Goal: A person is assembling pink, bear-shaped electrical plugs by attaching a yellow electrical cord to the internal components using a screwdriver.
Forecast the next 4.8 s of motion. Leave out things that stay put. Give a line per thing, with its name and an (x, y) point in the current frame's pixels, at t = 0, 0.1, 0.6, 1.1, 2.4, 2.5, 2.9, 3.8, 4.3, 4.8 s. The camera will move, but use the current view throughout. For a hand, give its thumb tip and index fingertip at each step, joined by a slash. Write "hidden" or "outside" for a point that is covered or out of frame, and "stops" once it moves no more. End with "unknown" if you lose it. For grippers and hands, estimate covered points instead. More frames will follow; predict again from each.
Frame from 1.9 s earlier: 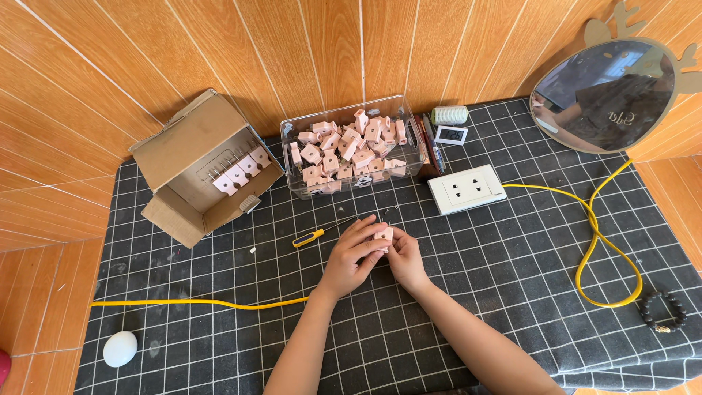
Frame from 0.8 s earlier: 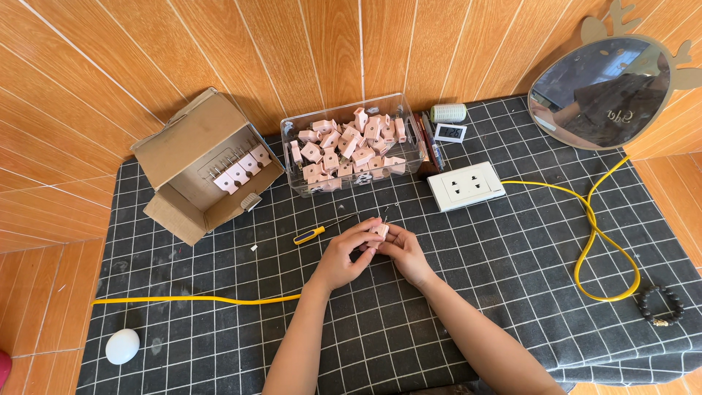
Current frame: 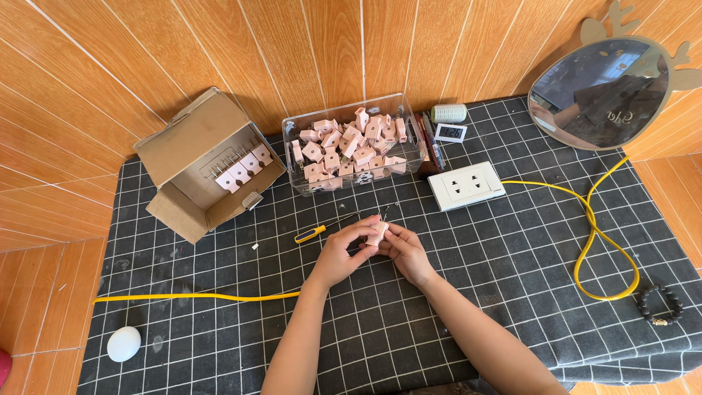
pink electrical plug: (376, 233) (376, 233) (376, 232) (381, 232) (362, 246) (362, 248) (362, 249) (363, 245) stops
yellow electrical cord: (225, 296) (225, 296) (227, 297) (227, 297) (229, 317) (229, 317) (228, 318) (226, 313) stops
left hand: (378, 249)/(380, 235) (378, 248)/(380, 234) (379, 247)/(379, 234) (383, 251)/(385, 236) (374, 237)/(364, 258) (371, 234)/(361, 255) (372, 236)/(359, 258) (367, 226)/(359, 253) stops
right hand: (385, 231)/(369, 219) (385, 230)/(370, 220) (384, 229)/(369, 226) (372, 238)/(369, 227) (363, 254)/(362, 226) (370, 241)/(368, 227) (388, 212)/(392, 205) (365, 240)/(365, 234) (367, 242)/(368, 237) (369, 246)/(373, 244)

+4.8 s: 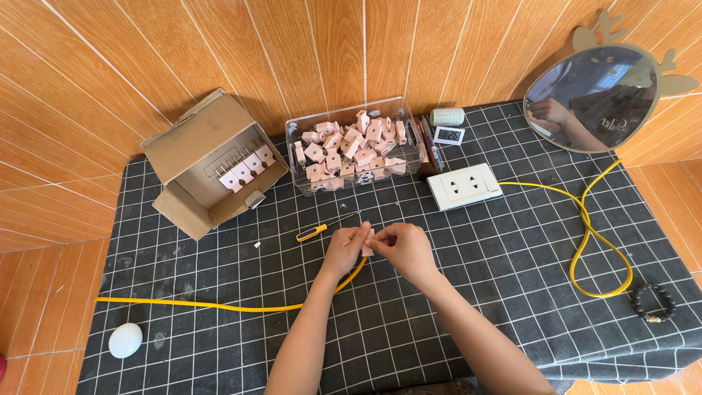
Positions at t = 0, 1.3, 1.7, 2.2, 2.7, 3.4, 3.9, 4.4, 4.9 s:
right hand: (370, 243)/(374, 242) (363, 243)/(370, 232) (362, 240)/(365, 235) (365, 242)/(366, 236) (363, 243)/(365, 236) (366, 246)/(366, 237) (364, 245)/(364, 235) (377, 220)/(375, 206) (375, 251)/(372, 228)

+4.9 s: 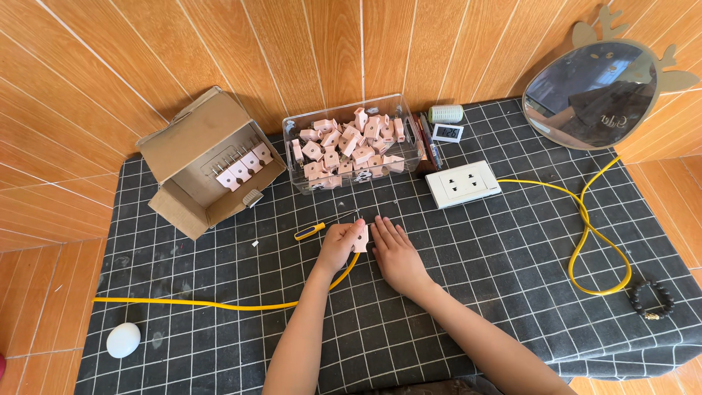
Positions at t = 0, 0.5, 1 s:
right hand: (375, 250)/(372, 227) (367, 225)/(366, 199) (379, 223)/(383, 204)

